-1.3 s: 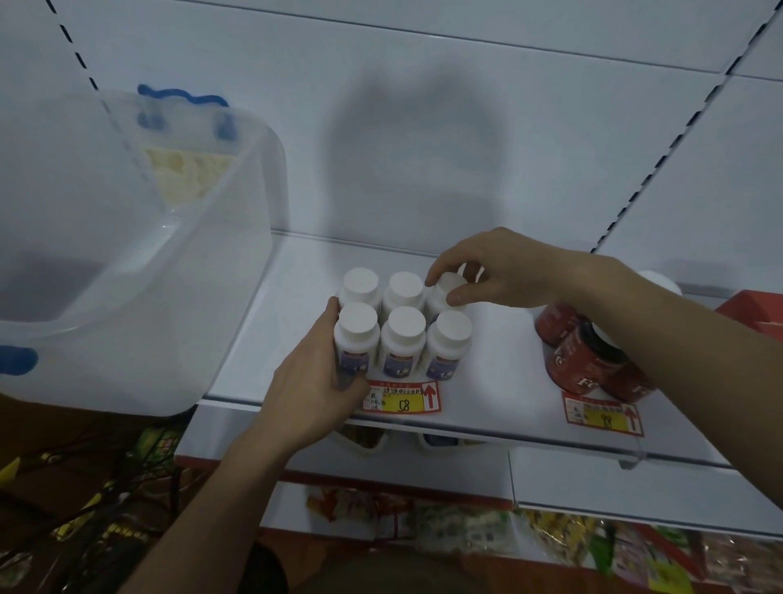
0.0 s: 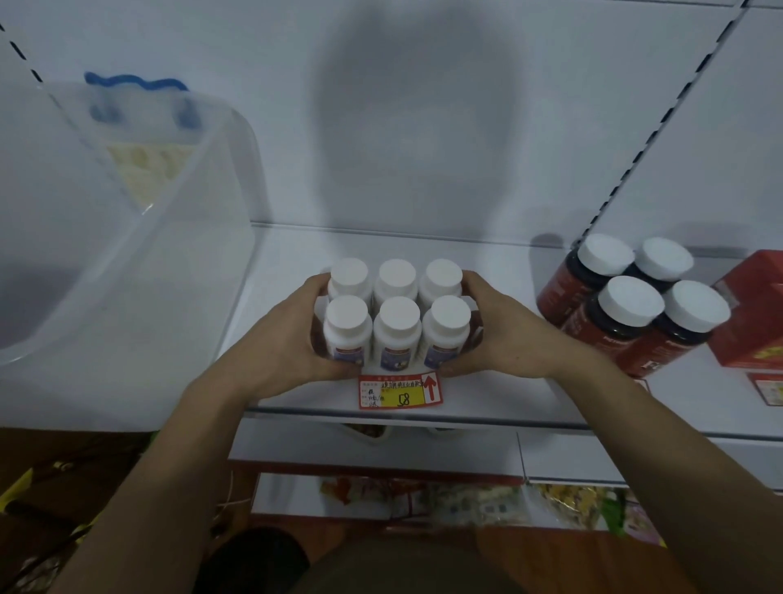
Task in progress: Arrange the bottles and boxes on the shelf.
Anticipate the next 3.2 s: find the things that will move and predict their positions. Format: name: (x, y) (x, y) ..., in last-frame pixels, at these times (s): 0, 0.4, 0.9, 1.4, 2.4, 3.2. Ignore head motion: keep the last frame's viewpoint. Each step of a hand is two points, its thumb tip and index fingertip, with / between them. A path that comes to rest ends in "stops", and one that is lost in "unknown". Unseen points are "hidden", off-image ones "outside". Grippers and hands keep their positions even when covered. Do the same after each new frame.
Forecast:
left hand: (363, 376)/(355, 279) (365, 372)/(355, 277) (363, 365)/(355, 271) (359, 369)/(325, 279) (358, 356)/(333, 313) (358, 357)/(328, 306)
right hand: (440, 374)/(436, 280) (438, 373)/(434, 280) (437, 369)/(433, 268) (395, 344)/(394, 295) (437, 347)/(441, 290) (441, 346)/(461, 276)

